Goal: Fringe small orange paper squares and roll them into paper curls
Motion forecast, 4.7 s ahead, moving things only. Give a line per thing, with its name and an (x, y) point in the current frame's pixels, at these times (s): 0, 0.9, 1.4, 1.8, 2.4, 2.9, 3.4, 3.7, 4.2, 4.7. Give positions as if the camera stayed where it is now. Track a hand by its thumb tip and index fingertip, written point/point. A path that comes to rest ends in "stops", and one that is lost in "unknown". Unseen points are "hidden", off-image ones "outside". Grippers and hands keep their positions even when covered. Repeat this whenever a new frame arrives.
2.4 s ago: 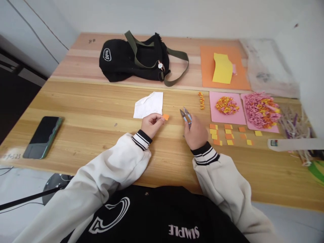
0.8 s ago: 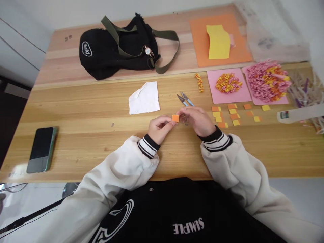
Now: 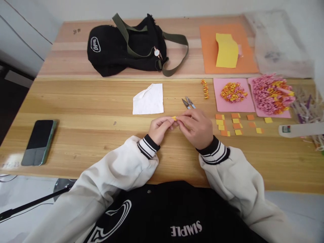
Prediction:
small orange and yellow paper square: (174, 118) (178, 119) (177, 120) (178, 120) (184, 121) (188, 125) stops
left hand: (177, 119)/(177, 124) (182, 120)/(177, 126) (180, 121)/(177, 126) (181, 121)/(177, 126) (186, 123)/(185, 128) (186, 122)/(186, 125) (190, 122)/(185, 125) stops
right hand: (180, 120)/(175, 121) (187, 114)/(184, 113) (183, 112)/(181, 104) (182, 117)/(179, 107) (190, 119)/(186, 121) (189, 120)/(189, 123) stops

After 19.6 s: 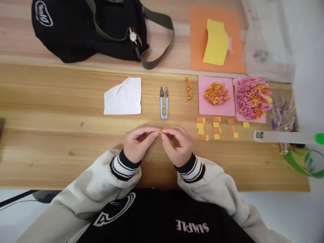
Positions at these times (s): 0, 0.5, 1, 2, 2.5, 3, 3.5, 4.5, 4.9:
small orange and yellow paper square: (160, 132) (159, 136) (158, 140) (163, 138) (166, 136) (166, 138) (178, 139) (177, 144) (176, 144)
left hand: (159, 134)/(161, 132) (160, 138)/(159, 136) (163, 147)/(157, 140) (162, 138)/(162, 138) (163, 137)/(163, 141) (165, 138)/(163, 139) (175, 142)/(174, 142) (178, 148)/(177, 146) (178, 146)/(176, 146)
right hand: (164, 136)/(161, 135) (162, 139)/(160, 138) (160, 142)/(159, 142) (166, 137)/(167, 139) (169, 137)/(170, 140) (168, 138)/(170, 140) (179, 141)/(179, 143) (179, 145)/(179, 147) (178, 145)/(178, 147)

